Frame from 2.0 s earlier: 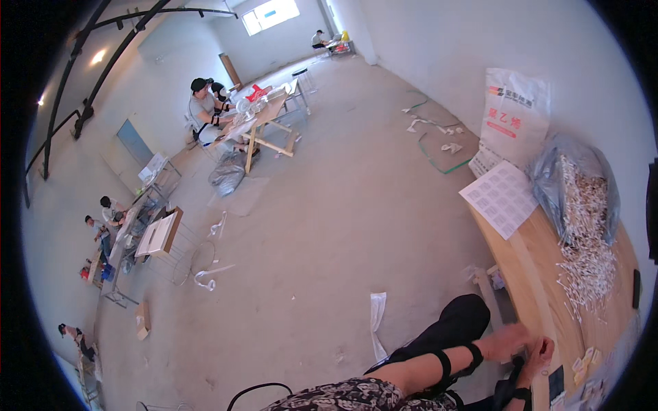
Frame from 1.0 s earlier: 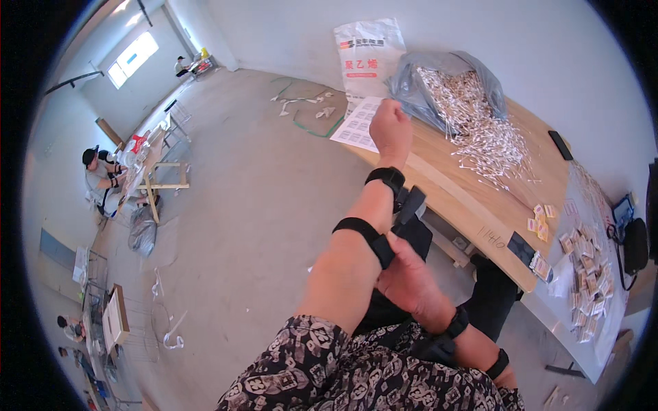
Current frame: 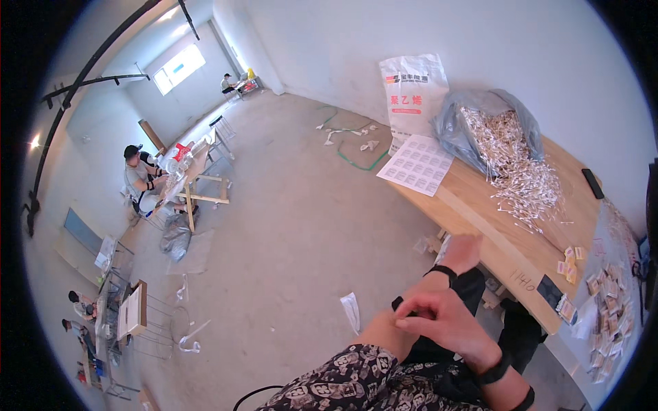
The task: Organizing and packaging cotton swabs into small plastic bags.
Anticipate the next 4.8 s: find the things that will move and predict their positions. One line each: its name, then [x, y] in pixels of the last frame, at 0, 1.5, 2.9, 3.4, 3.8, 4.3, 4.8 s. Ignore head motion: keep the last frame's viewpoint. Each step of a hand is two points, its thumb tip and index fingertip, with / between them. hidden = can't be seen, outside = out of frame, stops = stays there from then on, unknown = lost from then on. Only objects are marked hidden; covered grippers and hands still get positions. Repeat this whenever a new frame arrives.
small clear bag of swabs with yellow label: [566, 311] [577, 302] [571, 305] [569, 306] stops
left hand: [476, 249]/[474, 247] [543, 320]/[549, 288] [545, 328]/[549, 291] [542, 328]/[549, 291] [546, 328]/[552, 291] [549, 319]/[554, 284] [547, 327]/[554, 291]
right hand: [405, 323]/[403, 315] [575, 325]/[567, 322] [563, 326]/[559, 332] [565, 324]/[563, 327] [563, 322]/[560, 327] [570, 315]/[563, 317] [568, 309]/[563, 312]

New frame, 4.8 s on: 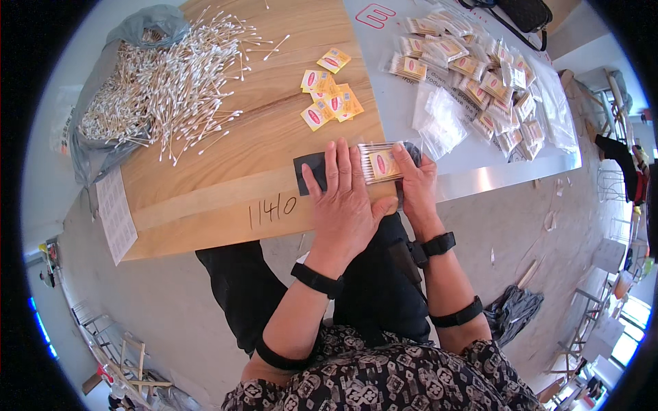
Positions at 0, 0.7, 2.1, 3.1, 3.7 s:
bunch of cotton swabs: hidden hidden [248, 161] [262, 181] [266, 175]
left hand: [386, 196]/[348, 150] [254, 172]/[224, 144] [231, 176]/[230, 171] [270, 207]/[234, 185] [249, 196]/[236, 166]
right hand: [398, 145]/[393, 152] [399, 172]/[404, 162] [273, 173]/[274, 170] [291, 197]/[285, 169] [290, 183]/[286, 154]

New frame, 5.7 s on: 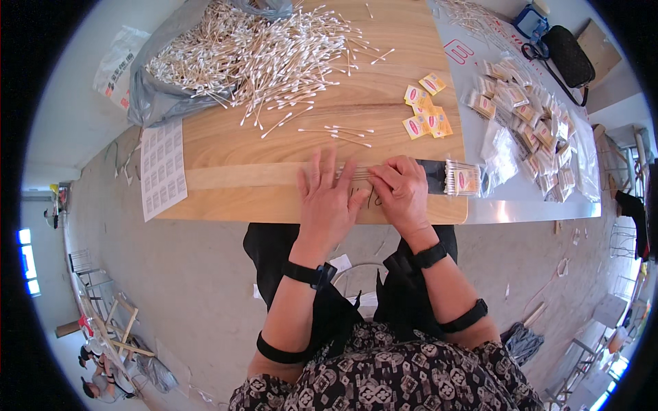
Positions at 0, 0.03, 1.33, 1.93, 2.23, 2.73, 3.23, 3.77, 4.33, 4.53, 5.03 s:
left hand: [360, 189]/[347, 159] [360, 189]/[348, 160] [333, 150]/[341, 131] [337, 169]/[341, 146] [344, 159]/[336, 139] [354, 189]/[340, 152] [368, 194]/[345, 154] unknown
right hand: [373, 180]/[374, 171] [373, 180]/[374, 171] [365, 128]/[367, 124] [386, 150]/[384, 135] [390, 147]/[382, 134] [386, 175]/[385, 167] [381, 181]/[380, 175] [380, 183]/[380, 174] [377, 179]/[378, 165] [377, 178]/[377, 167] [374, 176]/[375, 158]

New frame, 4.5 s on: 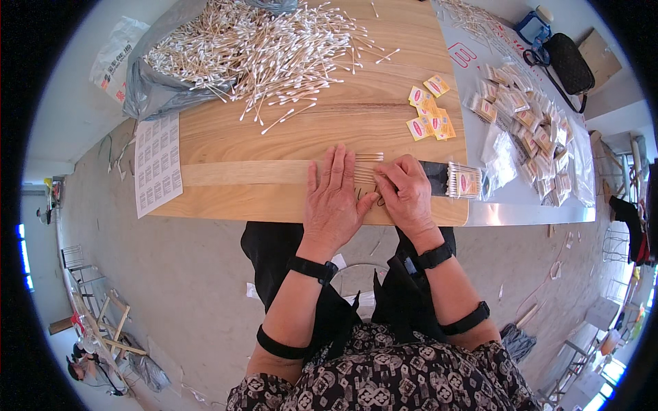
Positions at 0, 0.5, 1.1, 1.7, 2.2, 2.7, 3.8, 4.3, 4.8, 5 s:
right hand: [380, 178]/[381, 167] [378, 177]/[379, 158] [377, 179]/[379, 163] [379, 179]/[386, 163] [383, 178]/[387, 165] [382, 179]/[385, 165] [387, 177]/[388, 166] [391, 174]/[392, 162] [396, 172]/[399, 154] [403, 159]/[406, 140]

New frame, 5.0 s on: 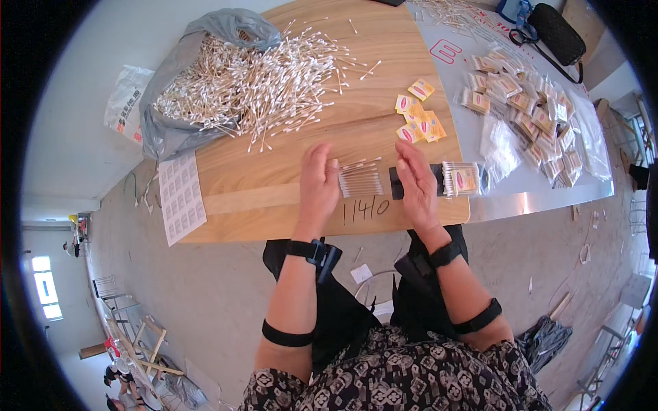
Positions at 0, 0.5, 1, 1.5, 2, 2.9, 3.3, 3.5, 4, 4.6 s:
bunch of cotton swabs: [361, 181] [364, 181] [364, 184] [368, 188] [366, 190] [433, 179] [439, 178] [445, 179] [460, 178] hidden
left hand: [337, 165]/[337, 152] [341, 155]/[345, 142] [332, 158]/[337, 143] [376, 204]/[358, 169] [374, 210]/[354, 173] [427, 211]/[418, 167] [433, 186]/[413, 152] [425, 166]/[406, 142] [434, 162]/[427, 139] [327, 155]/[312, 137]
right hand: [398, 166]/[398, 148] [389, 148]/[380, 136] [388, 159]/[382, 146] [384, 194]/[375, 168] [375, 207]/[373, 169] unknown

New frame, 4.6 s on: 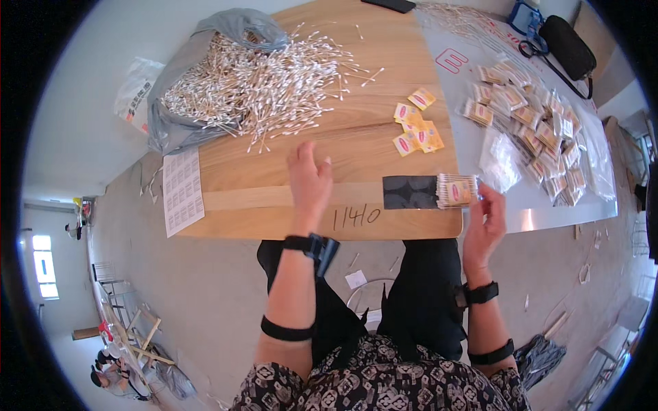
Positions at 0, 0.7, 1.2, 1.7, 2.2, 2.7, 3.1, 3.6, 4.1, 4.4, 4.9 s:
bunch of cotton swabs: hidden [341, 162] [346, 161] [346, 175] [347, 175] [356, 185] [358, 184] [359, 182] [358, 182] [362, 181] [368, 184]
left hand: [325, 160]/[312, 141] [352, 183]/[337, 153] [362, 186]/[338, 148] [336, 196]/[327, 169] [319, 166]/[319, 162] [350, 195]/[346, 177] [364, 209]/[345, 170] [360, 205]/[345, 168] [330, 171]/[328, 155] [327, 170]/[328, 153] [372, 206]/[354, 166]
right hand: [475, 202]/[479, 190] [397, 210]/[395, 200] [393, 201]/[392, 191] [391, 197]/[391, 183] [385, 197]/[385, 184] [391, 191]/[391, 181] [392, 175]/[390, 166] [394, 175]/[388, 163] [383, 160]/[378, 146] [391, 155]/[386, 143] [405, 165]/[395, 151]

